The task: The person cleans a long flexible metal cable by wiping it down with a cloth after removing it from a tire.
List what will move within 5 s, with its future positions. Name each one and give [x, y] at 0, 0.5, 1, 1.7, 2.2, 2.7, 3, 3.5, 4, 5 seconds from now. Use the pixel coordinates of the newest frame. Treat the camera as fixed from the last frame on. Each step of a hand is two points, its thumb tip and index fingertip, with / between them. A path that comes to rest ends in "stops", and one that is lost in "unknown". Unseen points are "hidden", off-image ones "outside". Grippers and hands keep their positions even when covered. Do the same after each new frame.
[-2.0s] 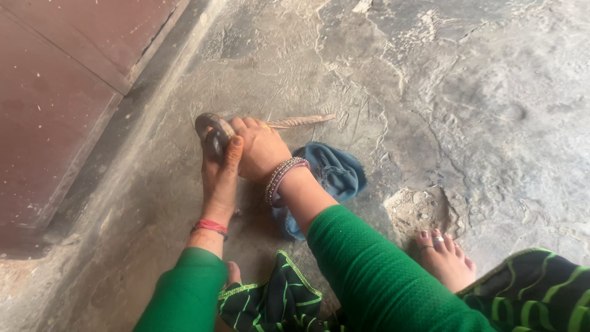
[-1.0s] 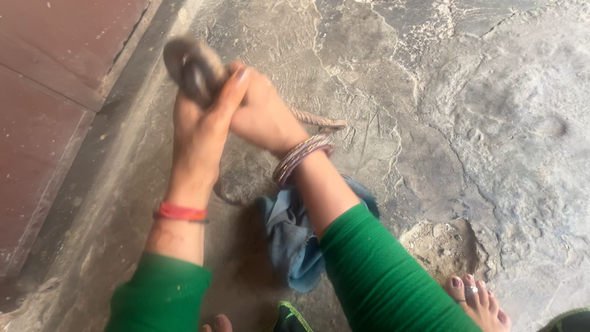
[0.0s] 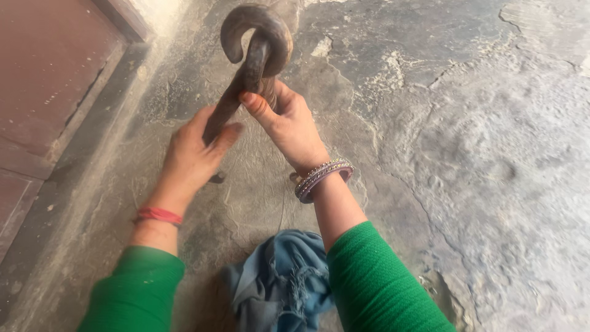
linked iron hook rods: [251, 78] [219, 85] [178, 18] outside outside outside outside outside outside outside
left hand: [244, 124]/[232, 102] [226, 130]/[222, 147] [175, 89]/[168, 104] outside/[86, 6] outside outside outside outside outside outside
right hand: [245, 99]/[243, 92] [264, 149]/[282, 159] [248, 64]/[270, 73] outside outside outside/[306, 11] outside outside outside outside

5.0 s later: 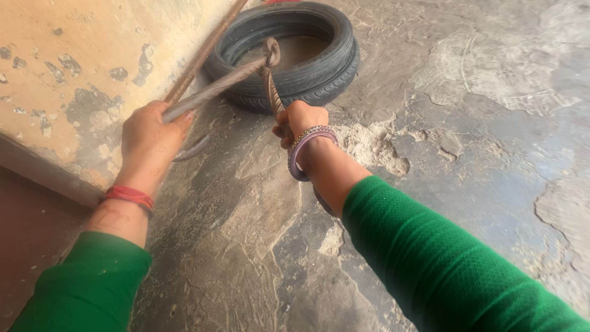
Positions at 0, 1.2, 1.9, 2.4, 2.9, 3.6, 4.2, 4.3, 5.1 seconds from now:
linked iron hook rods: [263, 69] [292, 65] [300, 56] [281, 47] [258, 47] [245, 56] [242, 35] [238, 33] [244, 35]
left hand: [188, 119]/[181, 113] [232, 84]/[222, 103] [245, 51]/[243, 65] [227, 53]/[225, 61] [213, 57]/[211, 62] [205, 57]/[209, 60] [201, 53]/[206, 50] [193, 45]/[198, 42] [202, 53]/[206, 46]
right hand: [284, 116]/[282, 116] [301, 110]/[298, 113] [302, 98]/[302, 100] [289, 98]/[286, 97] [266, 124]/[274, 112] [268, 119]/[266, 115] [264, 98]/[261, 97] [257, 88]/[255, 84] [257, 65]/[261, 68]

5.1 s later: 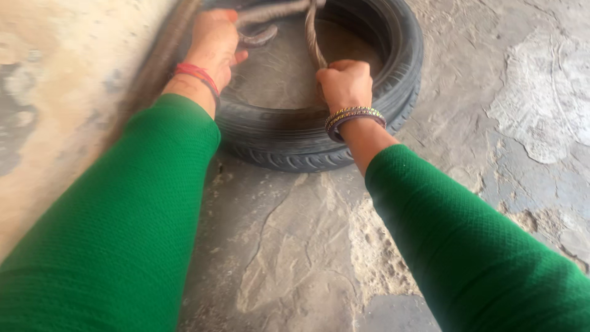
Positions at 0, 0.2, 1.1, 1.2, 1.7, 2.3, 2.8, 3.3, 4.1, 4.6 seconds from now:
linked iron hook rods: [310, 17] [307, 56] [314, 63] [312, 62] [331, 61] [346, 65] [340, 59] stops
left hand: [228, 27]/[234, 12] [237, 46]/[239, 43] [268, 76]/[258, 76] [275, 85]/[267, 91] [294, 109]/[281, 101] [292, 70]/[300, 58] [295, 119]/[300, 108] [294, 117]/[296, 115] [299, 147]/[293, 108] [393, 237]/[402, 203]
right hand: [324, 75]/[324, 75] [317, 65]/[321, 77] [320, 91]/[319, 87] [322, 88]/[320, 85] [326, 106]/[330, 101] [324, 103]/[325, 109] [317, 143]/[335, 112] [315, 140]/[328, 113] [333, 174]/[332, 133] [391, 240]/[402, 209]

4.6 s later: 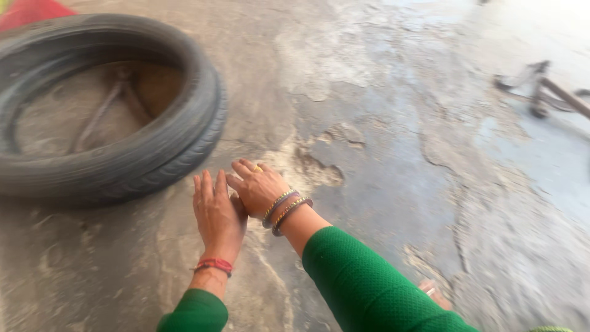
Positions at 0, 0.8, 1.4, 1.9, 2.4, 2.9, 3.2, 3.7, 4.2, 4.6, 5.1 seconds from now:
left hand: [236, 196]/[221, 170] [328, 188]/[321, 166] [438, 201]/[436, 174] [510, 204]/[507, 183] [568, 222]/[558, 200] outside outside outside outside outside outside
right hand: [235, 198]/[227, 174] [329, 192]/[328, 182] [449, 204]/[443, 194] [528, 209]/[520, 201] [586, 225]/[579, 220] outside outside outside outside outside outside

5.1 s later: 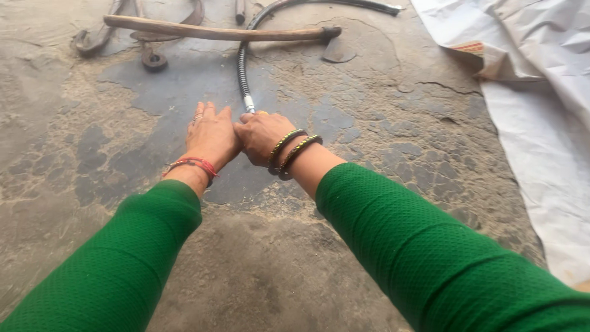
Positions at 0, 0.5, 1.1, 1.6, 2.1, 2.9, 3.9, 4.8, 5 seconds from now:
flexible metal-coiled cable: [267, 11] [267, 11] [267, 11] [238, 78] [213, 136] [107, 269] [94, 250] outside outside
wooden-handled axe: [230, 35] [230, 35] hidden hidden hidden [202, 204] [249, 221] stops
left hand: [243, 131]/[227, 108] [227, 124]/[217, 109] [225, 121]/[207, 103] [215, 136]/[203, 120] [199, 208]/[181, 183] outside outside outside outside
right hand: [248, 139]/[240, 134] [240, 134]/[235, 131] [236, 126]/[232, 117] [223, 131]/[209, 111] [183, 170]/[189, 165] [105, 280]/[103, 269] [129, 294]/[104, 295] outside outside

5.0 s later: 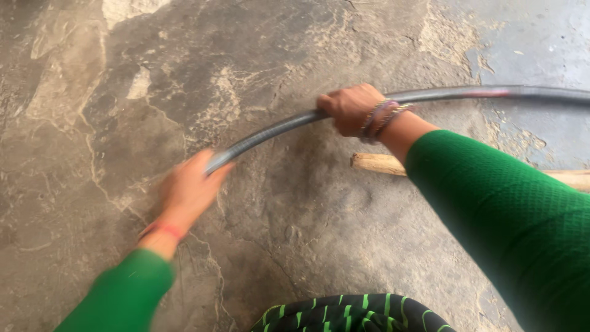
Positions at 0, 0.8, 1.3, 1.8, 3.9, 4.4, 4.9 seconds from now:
flexible metal-coiled cable: [442, 93] [331, 74] [265, 107] [264, 186] hidden outside outside
left hand: [229, 168]/[216, 169] [171, 180]/[158, 178] [95, 240]/[81, 248] [123, 299]/[109, 304] outside outside outside
right hand: [332, 109]/[329, 112] [179, 158]/[175, 148] [93, 323]/[53, 302] outside unknown

